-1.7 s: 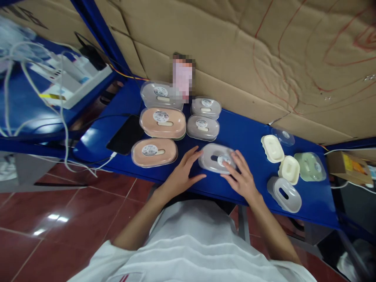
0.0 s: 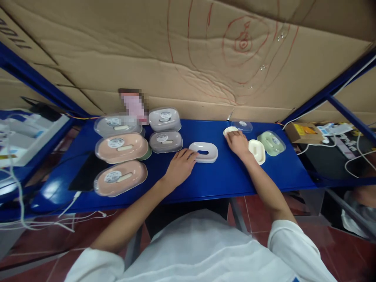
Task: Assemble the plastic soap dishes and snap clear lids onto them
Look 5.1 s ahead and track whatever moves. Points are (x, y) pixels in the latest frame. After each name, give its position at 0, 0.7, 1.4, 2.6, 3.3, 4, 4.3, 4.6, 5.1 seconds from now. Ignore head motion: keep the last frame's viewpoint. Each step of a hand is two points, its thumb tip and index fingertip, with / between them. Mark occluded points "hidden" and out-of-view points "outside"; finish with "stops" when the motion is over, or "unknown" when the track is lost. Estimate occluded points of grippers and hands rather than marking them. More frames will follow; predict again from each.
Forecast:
grey slotted soap dish tray: (203, 152) (207, 143) (206, 147) (206, 153) (207, 155) (208, 151) (205, 153) stops
cream soap dish base: (231, 134) (213, 153) (207, 161) (209, 164) (208, 165) (209, 160) hidden hidden hidden
clear lid with sticker: (242, 125) (242, 125) (242, 125) (242, 125) (242, 125) (242, 125) (227, 136) (214, 139) (204, 149)
left hand: (195, 160)/(199, 157) (196, 151)/(201, 148) (192, 159)/(203, 151) (204, 161)/(206, 153) (202, 163)/(209, 149) (202, 158)/(207, 154) (200, 161)/(203, 158) (202, 162)/(201, 140) (203, 162)/(198, 137)
right hand: (225, 134)/(225, 135) (220, 138)/(216, 131) (211, 147)/(206, 142) (206, 161)/(202, 149) (210, 166)/(209, 149) (225, 142)/(221, 134) (223, 141)/(226, 131) (214, 147)/(215, 133) (204, 162)/(201, 142)

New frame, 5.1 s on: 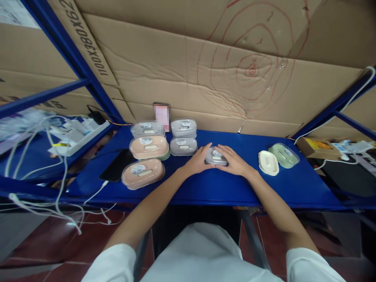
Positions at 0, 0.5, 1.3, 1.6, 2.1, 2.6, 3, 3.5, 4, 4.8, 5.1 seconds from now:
grey slotted soap dish tray: (216, 158) (195, 141) (187, 139) stops
clear lid with sticker: (216, 155) (195, 138) (187, 136) stops
cream soap dish base: (269, 163) (269, 163) (241, 152) (216, 153) (215, 155) (216, 160) (214, 160) (220, 166) (220, 166) (212, 166) (207, 163)
green slotted soap dish tray: (284, 156) (284, 156) (284, 156) (284, 156) (249, 147) (233, 151) (232, 147) (238, 141) (239, 141) (223, 148) (224, 147)
clear lid with sticker: (285, 154) (285, 154) (285, 154) (285, 154) (249, 145) (236, 147) (243, 140) hidden hidden (241, 141) (241, 141)
cream soap dish base: hidden hidden hidden hidden hidden hidden hidden (229, 153) (224, 149) (220, 153) (222, 157)
left hand: (215, 167)/(212, 143) (225, 176)/(234, 169) (219, 168)/(227, 159) (217, 168)/(220, 160) (213, 163)/(217, 158) (214, 169)/(218, 165) (213, 169)/(218, 162) (214, 175)/(221, 164) (216, 174)/(222, 161) (213, 163)/(211, 163) (207, 162)/(216, 158)
right hand: (216, 166)/(214, 148) (198, 152)/(195, 135) (238, 161)/(236, 154) (256, 141)/(260, 135) (243, 150)/(248, 139) (237, 147)/(235, 140) (230, 154)/(230, 149) (237, 147)/(233, 144) (228, 155)/(225, 154) (224, 154)/(222, 147) (225, 156)/(221, 150)

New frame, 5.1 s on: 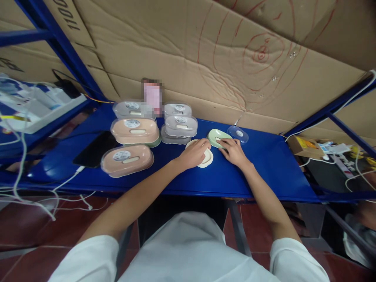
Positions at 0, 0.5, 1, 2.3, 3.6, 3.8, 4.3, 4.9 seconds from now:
green slotted soap dish tray: (220, 139) (220, 148) (218, 150) (212, 143) (213, 141) (214, 141) (216, 138) (223, 132)
clear lid with sticker: (238, 134) (237, 133) (221, 142) (214, 140) (214, 138) (216, 138) (218, 135) (228, 131)
cream soap dish base: (216, 149) (220, 155) (219, 157) hidden hidden hidden hidden hidden
left hand: (201, 153)/(211, 150) (212, 156)/(211, 153) (210, 155)/(209, 153) (206, 150)/(208, 142) (206, 149)/(210, 140) (206, 150)/(210, 141) (206, 150)/(209, 148) (205, 151)/(208, 151)
right hand: (219, 149)/(216, 142) (233, 140)/(238, 133) (226, 145)/(223, 137) (218, 150)/(214, 138) (218, 148)/(216, 136) (218, 148)/(218, 135) (219, 145)/(221, 134) (204, 139)/(206, 118)

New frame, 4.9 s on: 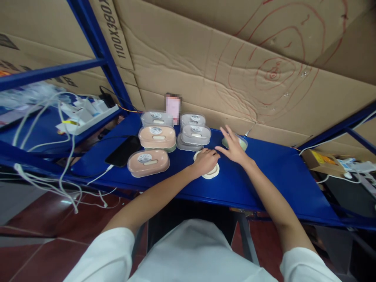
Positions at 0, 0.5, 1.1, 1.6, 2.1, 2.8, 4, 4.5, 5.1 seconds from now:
grey slotted soap dish tray: (193, 121) (193, 121) (193, 121) (198, 124) (197, 123) (207, 128) (193, 179) (191, 184) (201, 184)
clear lid with sticker: (193, 119) (193, 119) (193, 119) (198, 121) (197, 121) (208, 124) (237, 164) stops
grey slotted soap dish tray: (196, 135) (223, 133) (222, 138) stops
clear lid with sticker: (196, 132) (223, 130) (223, 135) stops
cream soap dish base: (207, 164) (208, 165) (213, 173) (213, 173) (213, 173) (213, 173) (213, 173) (215, 169) (199, 177)
left hand: (217, 159)/(218, 159) (218, 157)/(220, 157) (204, 159)/(208, 150) (204, 158)/(209, 150) (186, 158)/(195, 149) (157, 146)/(152, 130) (187, 195)/(186, 173) (182, 196)/(181, 169) (192, 192)/(194, 173)
right hand: (216, 148)/(219, 128) (224, 139)/(225, 126) (197, 130)/(196, 111) (210, 125)/(207, 124) (198, 130)/(202, 114) (212, 134)/(214, 121) (239, 175)/(244, 167) (223, 185)/(218, 179) (210, 194)/(206, 187)

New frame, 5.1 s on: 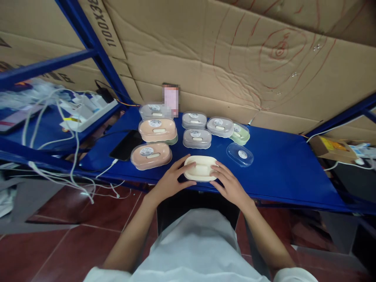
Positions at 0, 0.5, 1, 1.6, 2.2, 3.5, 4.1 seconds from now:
grey slotted soap dish tray: (203, 174) (212, 173) (194, 163) (210, 165) (209, 171) stops
clear lid with sticker: (240, 154) (240, 154) (240, 154) (240, 154) (212, 163) (210, 166) (210, 165)
cream soap dish base: (201, 168) (215, 160) (217, 167) (210, 176) hidden hidden hidden
left hand: (194, 182)/(196, 164) (200, 181)/(204, 167) (184, 175)/(186, 170) (201, 178)/(203, 172) (203, 178)/(201, 156) stops
right hand: (212, 183)/(208, 177) (229, 173)/(226, 170) (222, 180)/(221, 170) (223, 175)/(221, 161) (219, 173)/(219, 160) (214, 181)/(214, 166) (215, 181)/(214, 169)

